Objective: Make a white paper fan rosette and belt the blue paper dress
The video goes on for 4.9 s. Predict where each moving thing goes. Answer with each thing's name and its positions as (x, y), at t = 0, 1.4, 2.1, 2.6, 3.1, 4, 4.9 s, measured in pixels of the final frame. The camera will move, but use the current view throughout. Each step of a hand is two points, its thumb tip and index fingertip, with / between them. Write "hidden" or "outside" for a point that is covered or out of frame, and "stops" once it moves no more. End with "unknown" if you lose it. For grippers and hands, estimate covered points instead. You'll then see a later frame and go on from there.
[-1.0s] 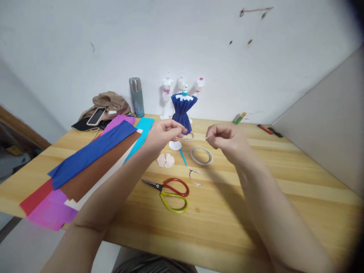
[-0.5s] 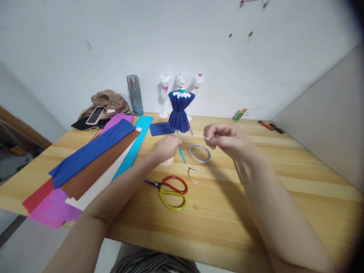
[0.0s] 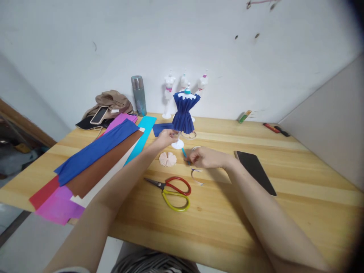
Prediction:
narrow turquoise paper strip: (185, 155) (183, 155) (184, 154) (185, 147) (184, 139) (183, 126) (181, 106)
small piece of white tape: hidden hidden (208, 155) (207, 154) (207, 153) (205, 131) (197, 114)
right hand: (197, 167)/(199, 166) (187, 159)/(194, 157) (208, 159)/(216, 156) (209, 158)/(217, 156) (210, 156)/(218, 159) (204, 133)/(210, 136) (196, 115)/(205, 119)

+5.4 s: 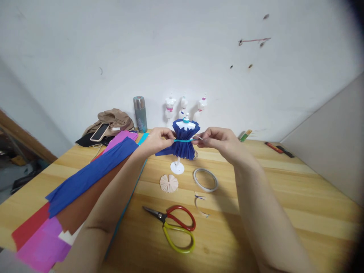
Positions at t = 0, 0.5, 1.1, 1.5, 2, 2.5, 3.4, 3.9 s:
left hand: (173, 142)/(172, 143) (174, 140)/(173, 139) (178, 135)/(176, 134) (182, 135)/(177, 134) (181, 134)/(176, 133) (181, 136)/(176, 129) (179, 138)/(181, 138) (187, 142)/(182, 134)

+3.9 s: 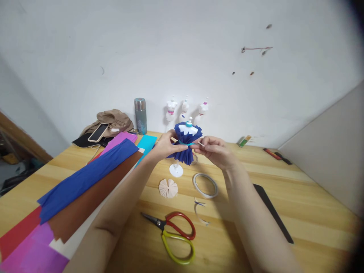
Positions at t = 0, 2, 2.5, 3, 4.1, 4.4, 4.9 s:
small mannequin in blue paper dress: (185, 143) (186, 163) (186, 157) (181, 150) (182, 145) (182, 145) (187, 148)
narrow turquoise paper strip: (187, 144) (187, 166) (187, 160) (182, 149) (182, 146) (183, 145) (189, 148)
small piece of white tape: (201, 144) (211, 167) (214, 170) (206, 168) hidden hidden (199, 153)
right hand: (202, 146)/(206, 149) (211, 168)/(218, 177) (218, 171)/(219, 178) (209, 170)/(211, 175) (198, 165)/(204, 171) (206, 166)/(210, 172) (202, 150)/(204, 157)

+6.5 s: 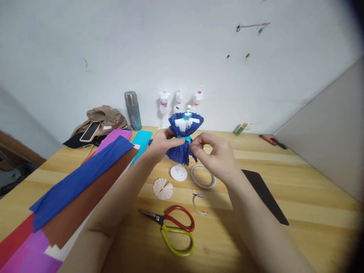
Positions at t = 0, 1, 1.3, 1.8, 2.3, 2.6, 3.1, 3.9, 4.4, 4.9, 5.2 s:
right hand: (194, 147)/(195, 150) (187, 144)/(196, 147) (188, 143)/(195, 147) (191, 137)/(196, 146) (187, 141)/(196, 147) (188, 141)/(195, 145) (192, 140)/(195, 148) (196, 141)/(196, 144) (193, 143)/(192, 146) (193, 139)/(197, 148) (192, 140)/(202, 150)

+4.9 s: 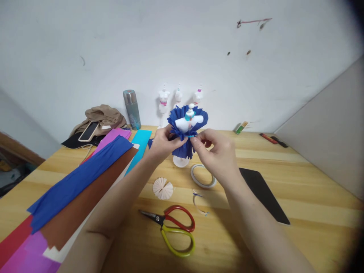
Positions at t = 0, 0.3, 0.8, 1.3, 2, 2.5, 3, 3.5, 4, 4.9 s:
small mannequin in blue paper dress: (185, 135) (190, 136) (184, 133) (176, 127) (182, 131) (182, 130) (184, 131) (185, 133) (186, 133) (179, 127)
narrow turquoise paper strip: (189, 137) (189, 137) (188, 136) (180, 125) (186, 131) (186, 130) (188, 132) (190, 133) (190, 134) (183, 125)
small piece of white tape: hidden hidden hidden (186, 142) (188, 138) (189, 135) hidden hidden hidden (188, 130)
left hand: (191, 138)/(187, 129) (188, 143)/(185, 137) (188, 136)/(182, 131) (179, 128)/(178, 128) (185, 132)/(182, 131) (185, 132)/(182, 129) (190, 134)/(186, 130) (191, 135)/(187, 130) (191, 136)/(187, 130) (184, 127)/(180, 127)
right hand: (193, 138)/(198, 147) (192, 139)/(202, 149) (192, 133)/(202, 150) (190, 142)/(192, 146) (193, 141)/(193, 143) (189, 144)/(192, 149) (196, 138)/(195, 145) (201, 135)/(200, 143) (200, 137)/(201, 144) (190, 141)/(193, 146)

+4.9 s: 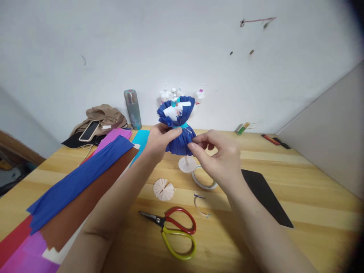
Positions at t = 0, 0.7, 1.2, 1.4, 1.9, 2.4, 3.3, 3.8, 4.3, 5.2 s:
small piece of white tape: (189, 131) (190, 132) (190, 139) hidden hidden hidden (191, 135) stops
right hand: (191, 142)/(194, 147) (202, 137)/(202, 142) (196, 142)/(196, 147) (200, 141)/(202, 147) (195, 142)/(198, 143) (200, 140)/(198, 147) (190, 144)/(195, 150) (192, 143)/(194, 150) (196, 142)/(197, 145) (195, 141)/(196, 147)

